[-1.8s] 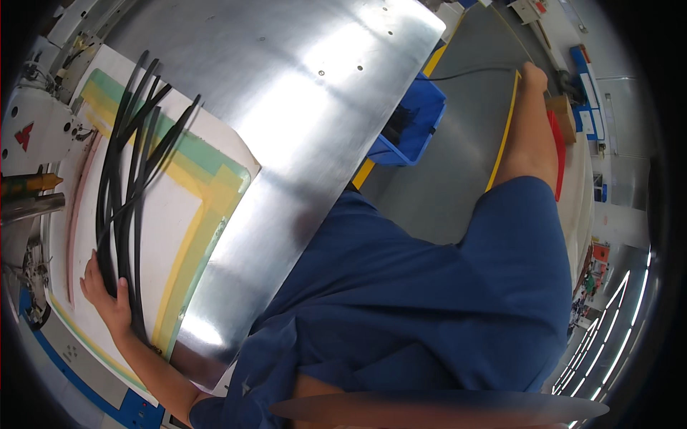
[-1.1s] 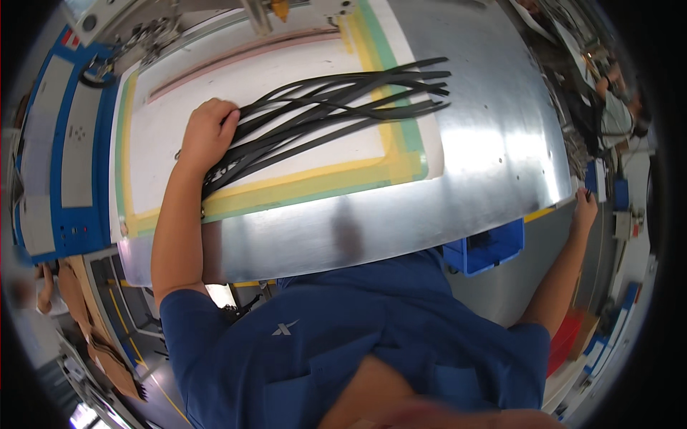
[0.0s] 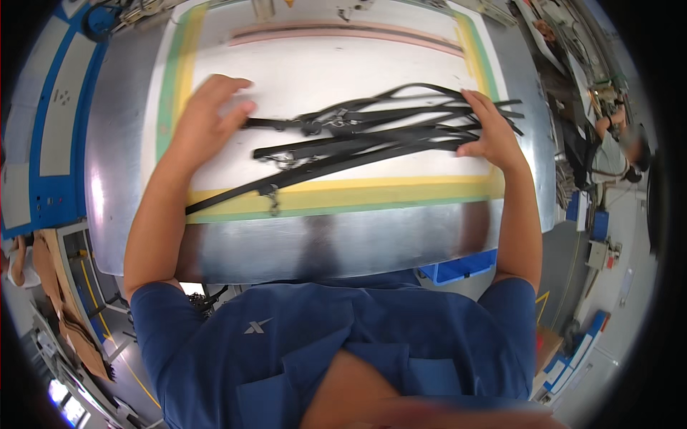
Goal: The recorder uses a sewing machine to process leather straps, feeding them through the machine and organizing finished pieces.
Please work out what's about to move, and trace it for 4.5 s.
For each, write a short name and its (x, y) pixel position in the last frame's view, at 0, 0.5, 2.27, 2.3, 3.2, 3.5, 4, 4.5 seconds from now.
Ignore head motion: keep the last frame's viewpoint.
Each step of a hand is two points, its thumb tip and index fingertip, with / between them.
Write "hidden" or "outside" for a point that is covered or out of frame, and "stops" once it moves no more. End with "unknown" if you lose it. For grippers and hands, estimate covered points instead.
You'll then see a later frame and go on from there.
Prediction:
white template board with yellow and green taped edges: (338, 102) (396, 110) (427, 113) (426, 112) (419, 114) (429, 112) stops
bunch of black straps with metal clasps: (376, 134) (394, 130) (447, 146) stops
black strap with metal clasp: hidden hidden (460, 62) (459, 59) (454, 49) stops
left hand: (247, 103)/(244, 90) (286, 120)/(281, 110) (384, 69)/(381, 32) (383, 69)/(378, 31) (356, 54)/(371, 34) (355, 54)/(372, 35) (353, 56)/(373, 36) (350, 56)/(375, 36)
right hand: (458, 151)/(465, 94) (461, 144)/(480, 105) (420, 62)/(415, 56) (418, 58)/(412, 52) (406, 45)/(391, 38) (409, 44)/(389, 40) (410, 45)/(391, 41) (403, 28)/(408, 27)

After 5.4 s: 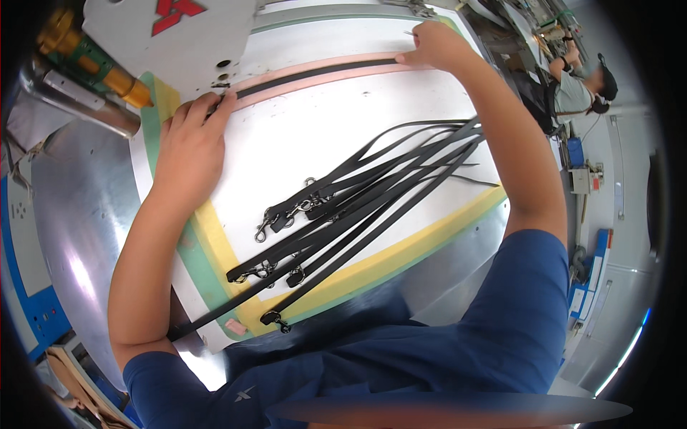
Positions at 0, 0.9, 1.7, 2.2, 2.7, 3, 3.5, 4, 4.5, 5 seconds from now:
white template board with yellow and green taped edges: (338, 161) (338, 161) (324, 155) (315, 159) (315, 161) (315, 162) (314, 161) (315, 153) (321, 152) (330, 143)
black strap with metal clasp: (327, 69) (340, 67) (344, 69) (346, 67) (346, 66) (346, 64) (342, 65) (341, 65) (343, 66) (352, 63)
small black thread snips: (413, 35) (460, 68) (286, 107) (279, 105) (277, 107) (275, 108) (274, 107) (278, 106) (276, 102) (287, 93)
left hand: (209, 133)/(228, 96) (215, 135)/(226, 96) (240, 140)/(235, 107) (231, 140)/(227, 114) (233, 137)/(223, 98) (236, 136)/(224, 96) (237, 133)/(224, 94) (239, 132)/(225, 96) (243, 125)/(229, 93) (244, 124)/(239, 92)
right hand: (400, 63)/(420, 47) (464, 72)/(456, 61) (288, 108)/(274, 94) (283, 108)/(274, 93) (282, 105)/(275, 94) (283, 100)/(275, 93) (283, 109)/(260, 90) (284, 107)/(259, 88) (279, 103)/(263, 85) (290, 96)/(274, 81)

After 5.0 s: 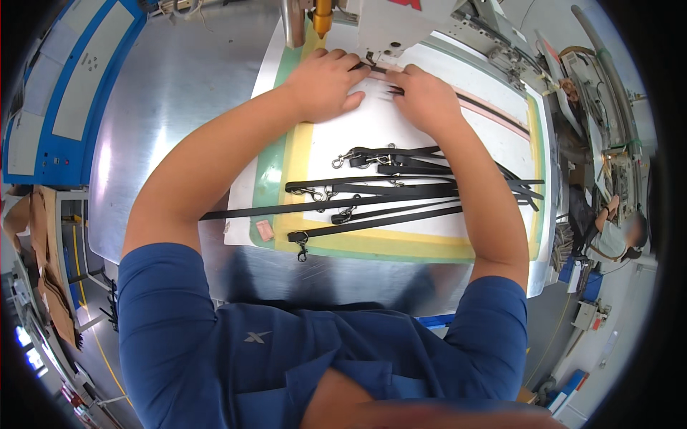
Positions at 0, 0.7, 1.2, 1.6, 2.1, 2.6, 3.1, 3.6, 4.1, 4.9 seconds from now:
white template board with yellow and green taped edges: (413, 139) (402, 142) (400, 140) (403, 142) (409, 142) (406, 141) (408, 143) (414, 145) (419, 148) (394, 145)
black strap with metal clasp: (453, 93) (448, 91) (441, 86) (431, 81) (436, 80) (423, 74) (418, 74) (422, 76) (430, 82) (400, 75)
small black thread snips: (397, 91) (417, 96) (462, 108) (465, 109) (457, 106) (504, 126) (504, 127) (499, 125) (491, 125) (480, 127)
left hand: (357, 94)/(364, 70) (395, 112)/(381, 74) (401, 113)/(390, 72) (421, 118)/(408, 75) (443, 127)/(433, 82) (449, 125)/(440, 84) (461, 129)/(454, 91) (472, 134)/(465, 97) (475, 137)/(471, 101) (473, 139)/(468, 106)
right hand: (399, 94)/(392, 78) (420, 103)/(417, 85) (469, 113)/(457, 95) (470, 114)/(461, 95) (466, 112)/(454, 92) (512, 131)/(499, 112) (509, 131)/(500, 115) (507, 129)/(495, 113) (500, 130)/(490, 113) (485, 133)/(478, 111)

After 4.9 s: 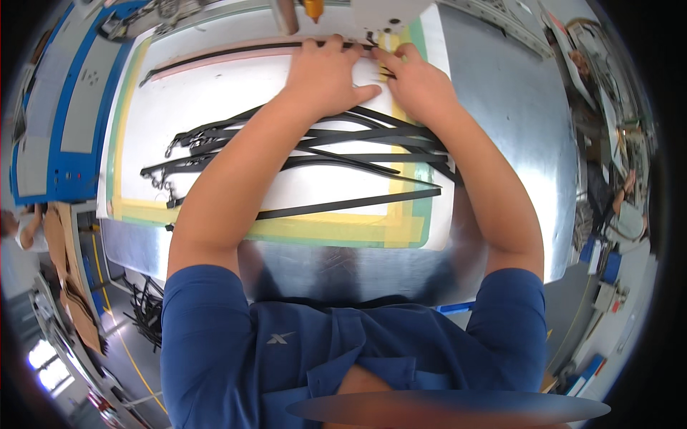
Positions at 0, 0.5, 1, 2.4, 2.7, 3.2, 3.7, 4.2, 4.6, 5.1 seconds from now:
white template board with yellow and green taped edges: (263, 120) (291, 127) (291, 111) (290, 120) (321, 119) (358, 122) (363, 121) (360, 121) (356, 121) (349, 127)
bunch of black straps with metal clasps: (306, 148) (306, 148) (306, 148) (306, 148) (306, 148) (410, 163) (432, 166) (366, 152) (358, 154) (358, 154)
black strap with metal clasp: (249, 48) (299, 41) (291, 46) (299, 42) (330, 45) (378, 53) (384, 57) (391, 58) stops
small black thread snips: (389, 74) (436, 77) (419, 59) (434, 66) (447, 88) hidden hidden hidden hidden (334, 73)
left hand: (373, 91)/(362, 52) (270, 86)/(259, 67) (220, 70)/(209, 54) (233, 68)/(212, 59) (273, 62)/(249, 45) (289, 81)/(285, 55) (303, 91)/(298, 69) (313, 86)/(306, 50) (285, 73)/(286, 50) (302, 83)/(295, 50)
right hand: (397, 79)/(382, 55) (440, 81)/(424, 57) (416, 65)/(416, 49) (433, 71)/(430, 59) (431, 86)/(436, 76) (413, 216)/(411, 206) (428, 191)/(434, 124) (338, 164)/(351, 114) (347, 55)/(341, 46) (338, 71)/(327, 57)

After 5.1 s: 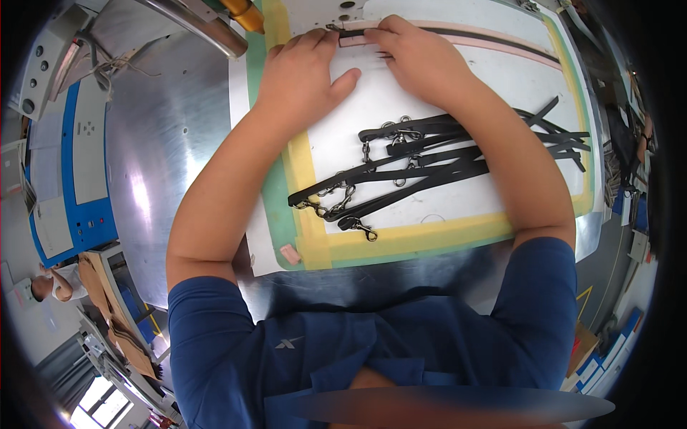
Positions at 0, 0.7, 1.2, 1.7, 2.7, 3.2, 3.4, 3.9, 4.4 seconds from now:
white template board with yellow and green taped edges: (419, 120) (417, 114) (423, 113) (427, 111) (430, 107) (425, 105) stops
small black thread snips: (385, 56) (388, 54) (391, 51) (389, 47) (395, 48) (425, 44) (416, 47) (473, 51) hidden
left hand: (350, 73)/(331, 33) (355, 72)/(332, 35) (358, 67)/(335, 33) (361, 64)/(335, 33) (364, 66)/(339, 33) (365, 66)/(345, 33) (392, 69)/(364, 39) (406, 67)/(371, 33) (427, 69)/(396, 30)
right hand: (391, 53)/(373, 37) (393, 53)/(375, 35) (393, 51)/(376, 35) (391, 47)/(372, 32) (403, 46)/(384, 34) (434, 44)/(415, 30) (429, 45)/(408, 30) (486, 53)/(463, 32) (491, 54)/(467, 32)

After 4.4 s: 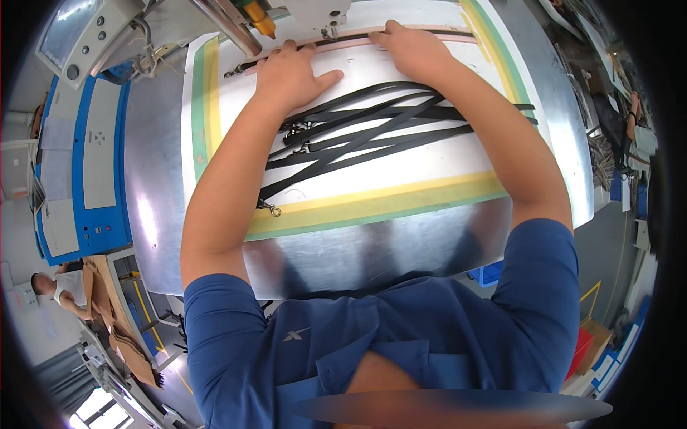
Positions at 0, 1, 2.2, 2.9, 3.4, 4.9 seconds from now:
white template board with yellow and green taped edges: (338, 107) (355, 114) (360, 112) (346, 110) (348, 106) (332, 115)
black strap with metal clasp: (352, 36) (338, 39) (339, 43) (323, 47) (269, 58) (273, 130)
small black thread snips: hidden hidden (433, 53) (437, 64) (423, 64) (395, 51)
left hand: (335, 76)/(311, 50) (379, 70)/(355, 38) (411, 67)/(389, 34) (409, 71)/(390, 38) (193, 76)/(176, 87) (175, 228)/(190, 226)
right hand: (399, 48)/(376, 35) (465, 46)/(439, 31) (440, 55)/(431, 42) (443, 63)/(425, 52) (437, 65)/(422, 55) (412, 57)/(398, 49)

